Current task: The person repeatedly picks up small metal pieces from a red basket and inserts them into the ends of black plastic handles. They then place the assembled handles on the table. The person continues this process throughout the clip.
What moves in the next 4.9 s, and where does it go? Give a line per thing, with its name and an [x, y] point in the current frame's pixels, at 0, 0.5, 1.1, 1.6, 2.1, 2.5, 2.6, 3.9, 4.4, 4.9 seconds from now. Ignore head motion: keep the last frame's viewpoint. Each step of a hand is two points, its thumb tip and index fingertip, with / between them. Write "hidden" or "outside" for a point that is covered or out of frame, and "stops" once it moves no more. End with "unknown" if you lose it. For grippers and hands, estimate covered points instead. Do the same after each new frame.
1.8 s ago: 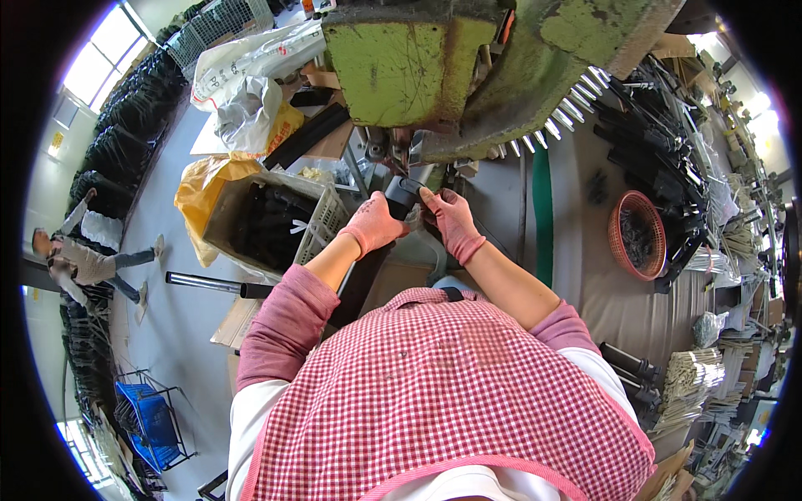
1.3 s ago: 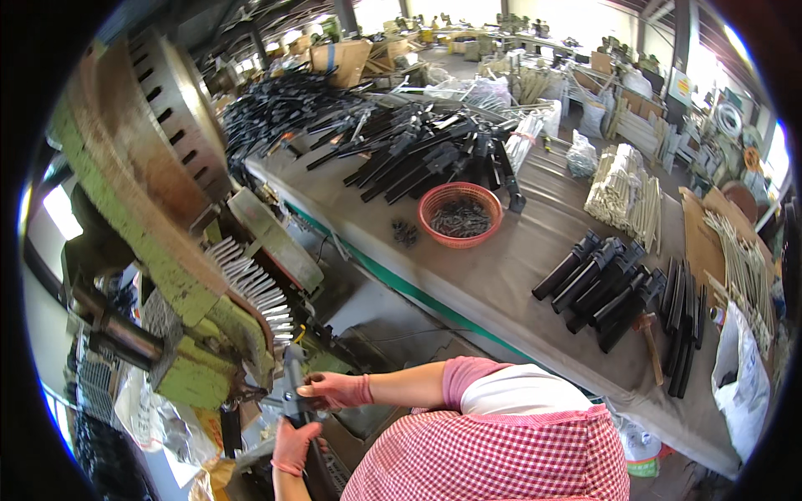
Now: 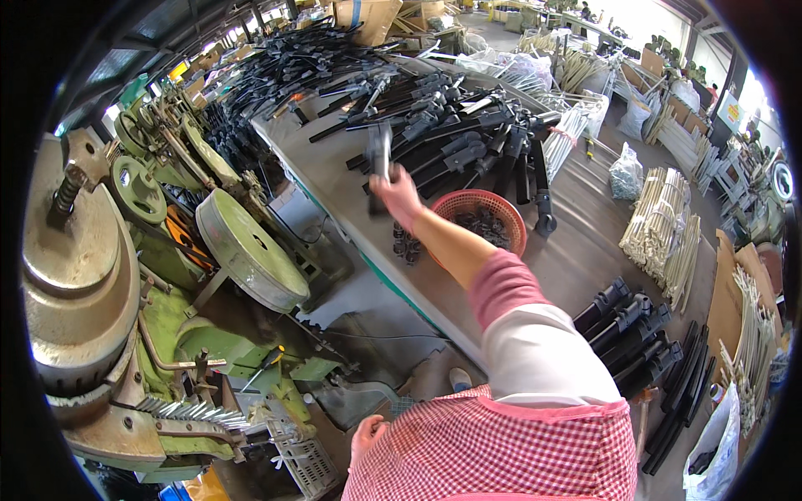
black tube handle with grey end: [597, 307] [585, 316] [559, 299] [373, 334] [385, 334] [389, 363] [385, 378] [298, 465] [292, 475] [295, 469]
small grey locking lever: hidden hidden hidden hidden hidden [412, 248] [395, 277] [278, 429] [264, 431] [272, 424]
left hand: [384, 423]/[380, 415] [367, 420]/[363, 414] [414, 348]/[416, 339] [349, 293]/[359, 295] [394, 353]/[390, 329] [387, 388]/[368, 347] [386, 404]/[370, 358] [301, 449]/[282, 446] [288, 450]/[280, 452] [292, 446]/[290, 452]
right hand: [378, 186]/[384, 186] [573, 303]/[595, 303] [537, 308]/[551, 308] [411, 278]/[415, 277] [422, 296]/[432, 289] [425, 258]/[417, 251] [403, 286]/[396, 276] [287, 420]/[291, 418] [270, 428]/[268, 426] [277, 422]/[287, 421]

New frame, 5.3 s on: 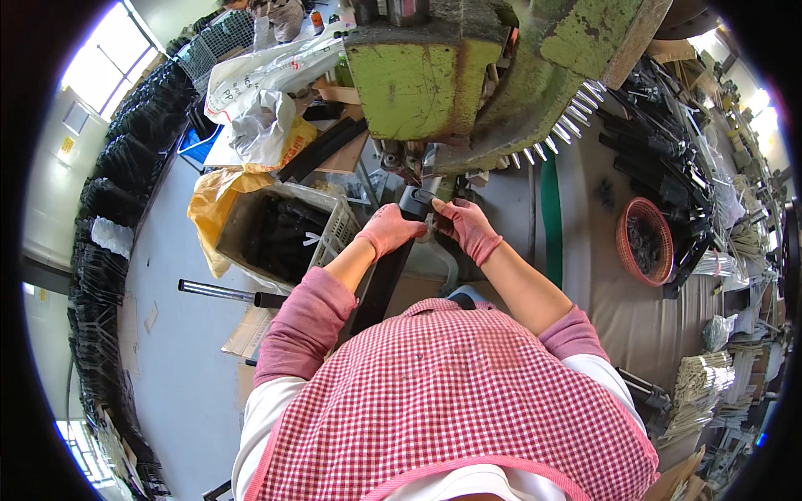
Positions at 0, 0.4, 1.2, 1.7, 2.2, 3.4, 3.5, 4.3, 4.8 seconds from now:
black tube handle with grey end: [397, 248] [363, 233] [592, 218] [633, 177] hidden hidden hidden hidden hidden
black tube handle with grey end: hidden hidden [645, 385] [645, 385] [645, 385] [544, 222] [542, 221] [531, 213] [465, 235]
small grey locking lever: hidden hidden hidden hidden hidden hidden hidden [587, 215] [506, 202]
left hand: [423, 229]/[402, 230] [391, 220]/[395, 210] [523, 267]/[526, 259] [506, 270]/[504, 264] [516, 269]/[517, 264] [583, 181]/[587, 190] [580, 183]/[583, 192] [563, 221]/[558, 174] [484, 247]/[473, 207]
right hand: [443, 193]/[445, 203] [404, 197]/[408, 204] [619, 202]/[609, 203] [625, 170]/[625, 178] [637, 356]/[650, 372] [586, 218]/[589, 220] [588, 214]/[596, 215] [594, 227]/[589, 218] [517, 206]/[522, 213]

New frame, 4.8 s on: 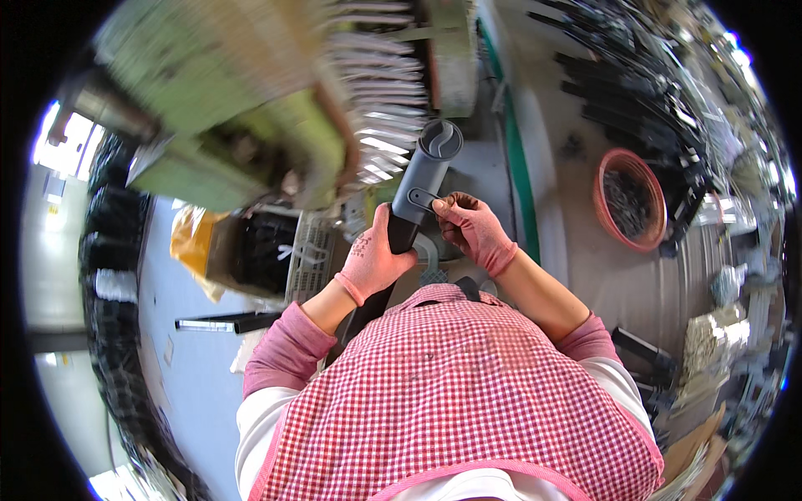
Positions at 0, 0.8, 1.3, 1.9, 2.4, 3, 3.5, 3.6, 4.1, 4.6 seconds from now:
black tube handle with grey end: [397, 238] [330, 271] [333, 268] [326, 273] [472, 214] [662, 68] hidden hidden hidden hidden
black tube handle with grey end: [644, 350] [644, 350] [644, 350] [644, 350] [644, 350] [644, 350] [654, 316] [650, 266] [498, 219] [502, 176]
small grey locking lever: [425, 199] [340, 212] [346, 210] [351, 209] hidden hidden hidden hidden hidden hidden
left hand: [411, 253]/[392, 212] [347, 262]/[321, 237] [350, 261]/[326, 240] [346, 269]/[330, 238] [440, 280]/[435, 261] [459, 267]/[460, 262] [559, 238]/[561, 236] [591, 205]/[593, 202] [493, 188]/[497, 198] [502, 200]/[483, 146]
right hand: [438, 201]/[447, 207] [346, 209]/[353, 216] [358, 210]/[361, 212] [363, 210]/[357, 208] [472, 196]/[467, 198] [664, 215]/[674, 216] [630, 305]/[639, 312] [608, 280]/[624, 279] [548, 162]/[555, 160] [549, 196]/[542, 186]

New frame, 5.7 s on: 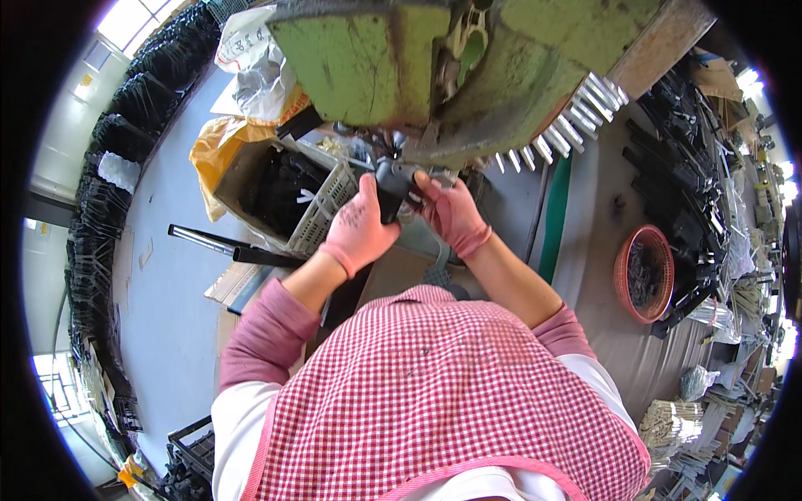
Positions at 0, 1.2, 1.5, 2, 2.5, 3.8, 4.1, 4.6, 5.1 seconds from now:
black tube handle with grey end: [373, 232] [347, 229] [435, 248] [603, 253] [682, 221] hidden hidden hidden hidden
black tube handle with grey end: hidden hidden [598, 438] [598, 438] hidden [497, 220] [507, 217] [486, 224] [405, 241]
small grey locking lever: hidden hidden hidden hidden hidden hidden [592, 235] [555, 225] [448, 190]
left hand: [394, 223]/[369, 186] [379, 212]/[366, 175] [410, 268]/[423, 247] [531, 276]/[532, 265] [495, 282]/[497, 276] [533, 202]/[537, 204] [550, 223]/[548, 203] [516, 237]/[520, 191] [433, 233]/[415, 195]
right hand: [421, 176]/[416, 171] [413, 180]/[418, 182] [465, 205]/[456, 206] [582, 238]/[577, 243] [668, 218]/[676, 218] [599, 213]/[605, 222] [588, 230]/[587, 228] [570, 234]/[563, 224] [465, 196]/[470, 199]

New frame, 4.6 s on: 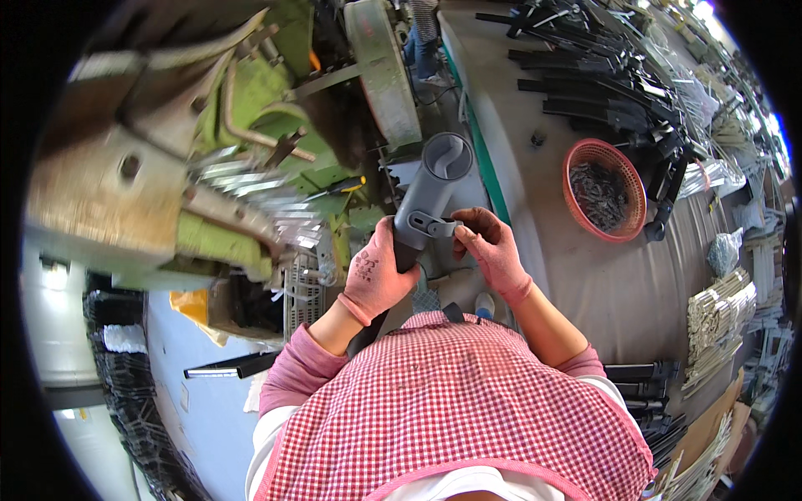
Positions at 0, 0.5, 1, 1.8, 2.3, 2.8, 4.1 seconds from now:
black tube handle with grey end: [405, 250] [348, 302] [318, 315] [325, 307] [315, 308] [458, 216] hidden
black tube handle with grey end: hidden hidden hidden hidden [640, 370] [640, 370] [586, 252]
small grey locking lever: [441, 228] [337, 253] [300, 259] [315, 257] hidden hidden hidden
left hand: [413, 261]/[391, 219] [347, 294]/[316, 273] [319, 298]/[290, 286] [325, 295]/[301, 282] [325, 315]/[309, 283] [446, 287]/[442, 278] [575, 204]/[570, 191]
right hand: [460, 227]/[452, 220] [352, 250]/[359, 250] [312, 258]/[309, 254] [324, 254]/[331, 256] [318, 269]/[312, 261] [451, 220]/[451, 222] [554, 298]/[558, 274]

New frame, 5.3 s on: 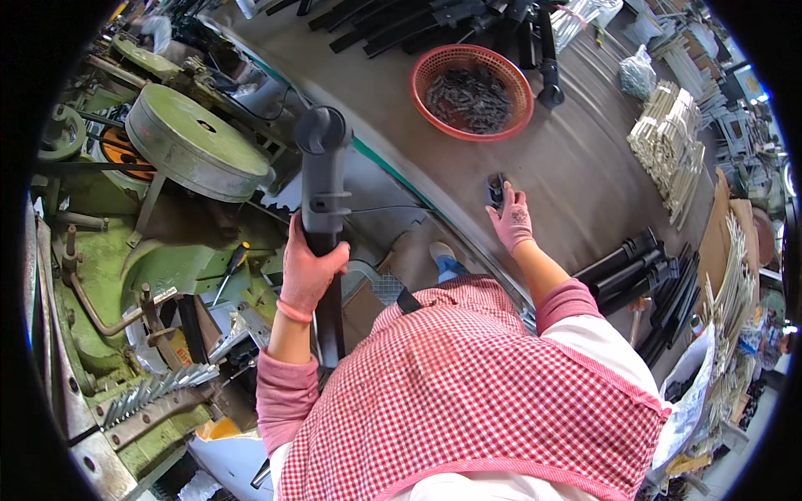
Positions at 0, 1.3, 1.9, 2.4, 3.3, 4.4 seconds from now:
black tube handle with grey end: [323, 238] [325, 301] [338, 269] [343, 271] [336, 289] [326, 291]
small grey locking lever: [496, 188] [434, 242] [364, 250] [372, 250] [363, 256] [356, 262]
left hand: [346, 246]/[324, 217] [352, 311]/[332, 285] [351, 256]/[331, 215] [361, 259]/[336, 212] [362, 283]/[335, 244] [351, 292]/[317, 263]
right hand: [492, 208]/[503, 187] [438, 247]/[432, 230] [376, 254]/[366, 245] [388, 258]/[378, 248] [370, 263]/[355, 257] [387, 271]/[367, 259]

